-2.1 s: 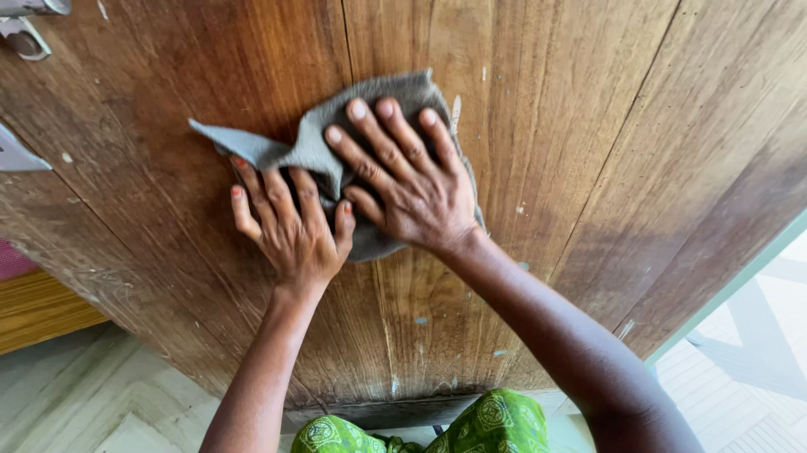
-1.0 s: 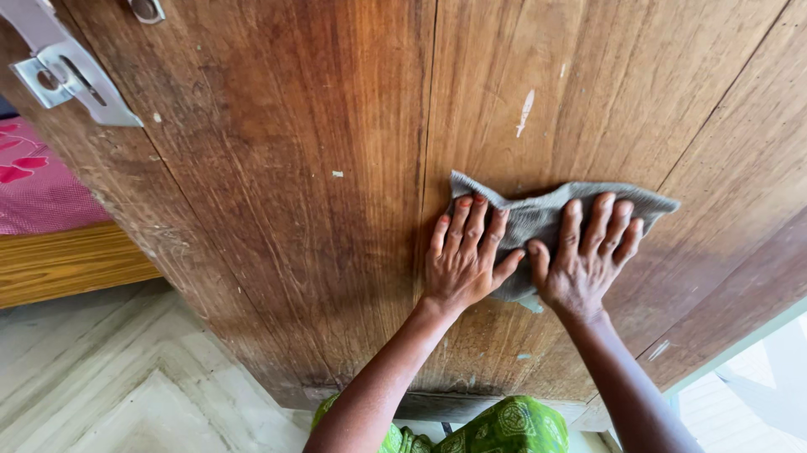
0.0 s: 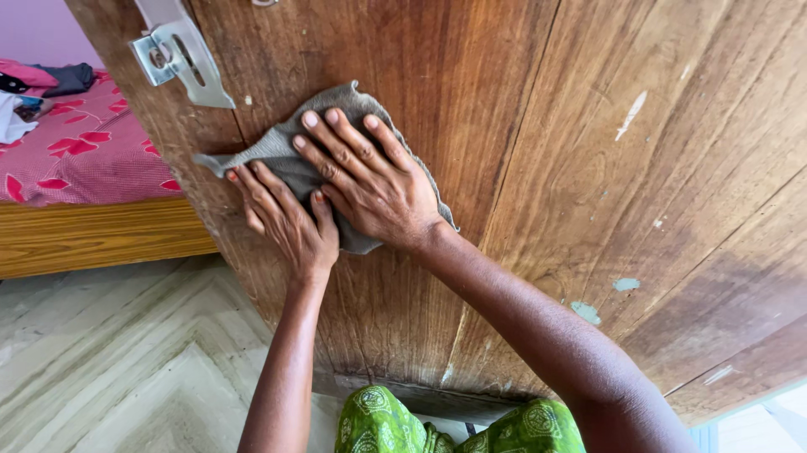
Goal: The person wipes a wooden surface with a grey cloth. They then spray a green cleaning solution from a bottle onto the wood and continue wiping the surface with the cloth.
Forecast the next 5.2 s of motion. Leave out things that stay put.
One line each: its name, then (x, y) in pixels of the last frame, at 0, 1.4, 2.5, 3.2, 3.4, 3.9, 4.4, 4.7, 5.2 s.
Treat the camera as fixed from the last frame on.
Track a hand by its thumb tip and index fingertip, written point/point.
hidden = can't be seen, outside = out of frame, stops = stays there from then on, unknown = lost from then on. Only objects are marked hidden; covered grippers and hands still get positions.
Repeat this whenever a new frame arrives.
grey cloth: (334, 170) (761, 252) (493, 251) (736, 298) (726, 240) (556, 123) (757, 93) outside (581, 109)
left hand: (318, 188)/(255, 162) (713, 277)/(754, 222) (487, 275)/(450, 239) (678, 322)/(709, 283) (674, 277)/(682, 218) (532, 203)/(474, 140) (529, 161)/(491, 89) (531, 156)/(495, 89) (533, 153)/(480, 88)
right hand: (321, 189)/(302, 134) (758, 258)/outside (501, 262)/(515, 230) (734, 299)/outside (739, 258)/outside (515, 148)/(557, 75) (774, 70)/outside outside (522, 97)/(571, 5)

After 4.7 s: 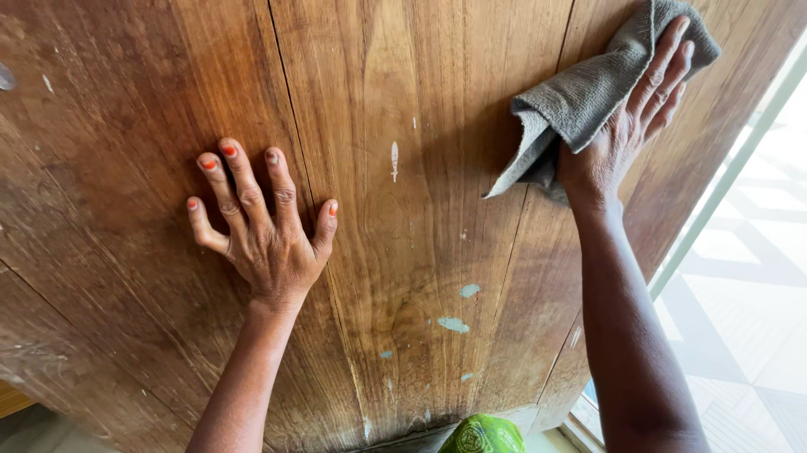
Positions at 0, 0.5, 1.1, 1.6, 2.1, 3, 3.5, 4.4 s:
grey cloth: (599, 101) (341, 151) (638, 80) (580, 232) (399, 287) (536, 296) (377, 338) (511, 294)
left hand: (325, 199)/(267, 148) (333, 194)/(259, 149) (326, 196)/(268, 146) (336, 196)/(281, 148) (345, 264)/(319, 234) (320, 284)/(281, 256) (318, 310)/(278, 292) (307, 319)/(263, 309)
right hand: (592, 79)/(647, 31) (285, 152)/(286, 70) (664, 52)/(718, 15) (557, 222)/(586, 211) (383, 286)/(382, 253) (523, 266)/(543, 249) (373, 331)/(360, 316) (486, 273)/(498, 257)

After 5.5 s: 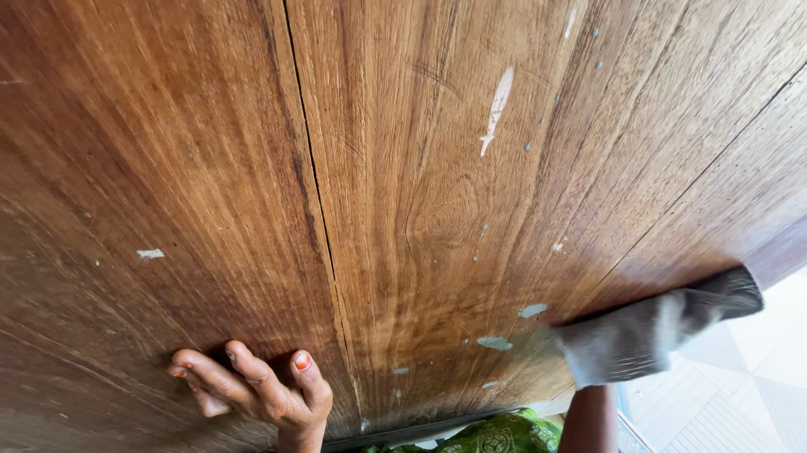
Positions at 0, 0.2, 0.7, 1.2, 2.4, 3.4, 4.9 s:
grey cloth: (656, 330) (548, 341) (411, 362) (691, 331) (661, 326) (586, 318) (663, 324)
left hand: (296, 359)/(228, 343) (298, 360)/(231, 345) (297, 357)/(229, 341) (292, 359)/(226, 342) (291, 360)/(225, 343) (288, 362)/(222, 345) (279, 365)/(220, 344)
right hand: (638, 285)/(671, 271) (536, 290)/(561, 273) (410, 365)/(398, 342) (644, 286)/(679, 272) (606, 294)/(644, 273) (578, 290)/(618, 270) (564, 289)/(617, 274)

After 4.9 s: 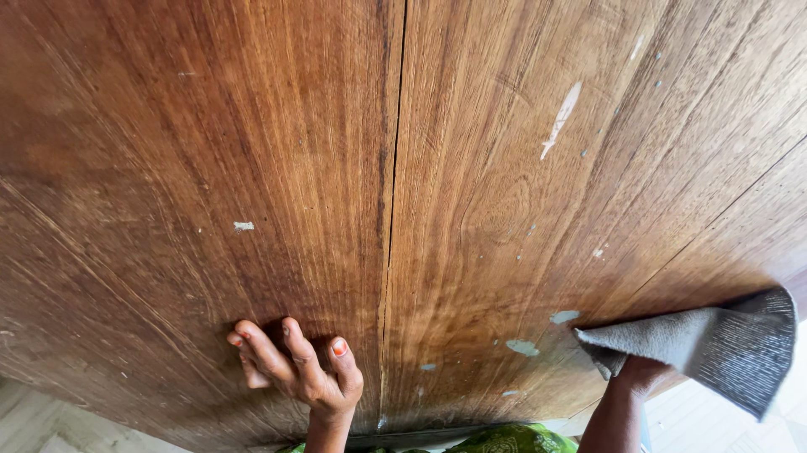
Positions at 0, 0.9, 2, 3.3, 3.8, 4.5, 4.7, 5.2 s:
grey cloth: (700, 342) (479, 329) (194, 328) (70, 352) (418, 307) (76, 379) (142, 369) (372, 345)
left hand: (334, 343)/(284, 316) (514, 442)/(498, 378) (307, 282)/(232, 261) (76, 276)/(25, 272) (521, 338)/(510, 278) (55, 331)/(3, 332) (193, 316)/(158, 305) (436, 333)/(414, 286)
right hand: (600, 301)/(655, 291) (448, 345)/(472, 300) (577, 331)/(648, 299) (577, 328)/(629, 296) (584, 330)/(636, 298) (582, 329)/(629, 299) stops

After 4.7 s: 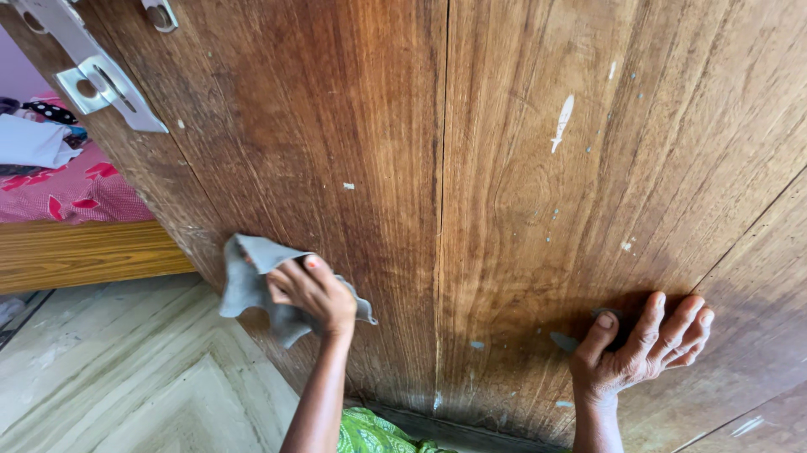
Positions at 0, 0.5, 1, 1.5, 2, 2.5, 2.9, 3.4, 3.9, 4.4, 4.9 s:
grey cloth: (280, 287) (431, 308) (219, 272) (323, 213) (345, 201) (215, 288) (245, 298) (390, 202) (384, 106) (218, 164) (449, 281)
left hand: (313, 257)/(292, 250) (484, 307)/(471, 267) (231, 234)/(189, 231) (428, 222)/(385, 169) (410, 209)/(381, 158) (208, 247)/(173, 246) (227, 257)/(202, 266) (503, 255)/(478, 186) (457, 100)/(443, 23) (257, 138)/(215, 109) (524, 304)/(515, 262)

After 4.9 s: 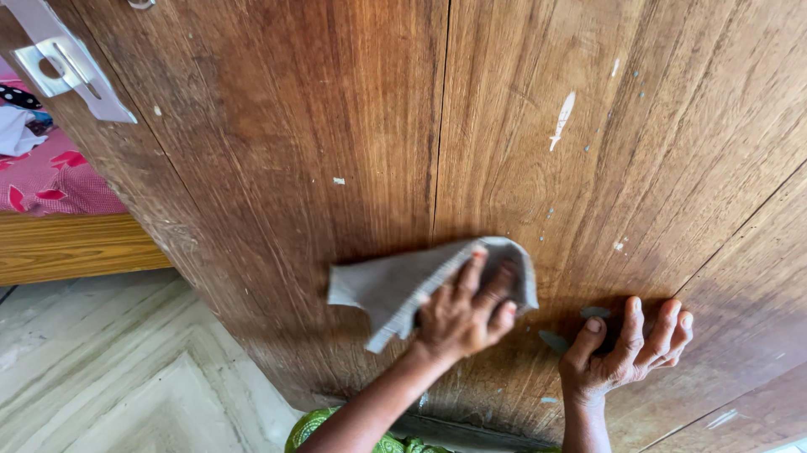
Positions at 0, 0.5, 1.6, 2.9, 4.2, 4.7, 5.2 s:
grey cloth: (435, 287) (341, 283) (426, 341) (298, 293) (209, 260) (282, 285) (435, 308)
left hand: (511, 311)/(503, 268) (384, 276)/(355, 244) (488, 354)/(492, 324) (373, 293)/(331, 263) (224, 224)/(174, 211) (332, 273)/(283, 257) (504, 329)/(489, 285)
right hand: (600, 321)/(633, 300) (587, 326)/(654, 309) (594, 325)/(651, 303) (594, 325)/(649, 305) (591, 326)/(642, 307) (586, 324)/(636, 307) (487, 378)/(514, 336)

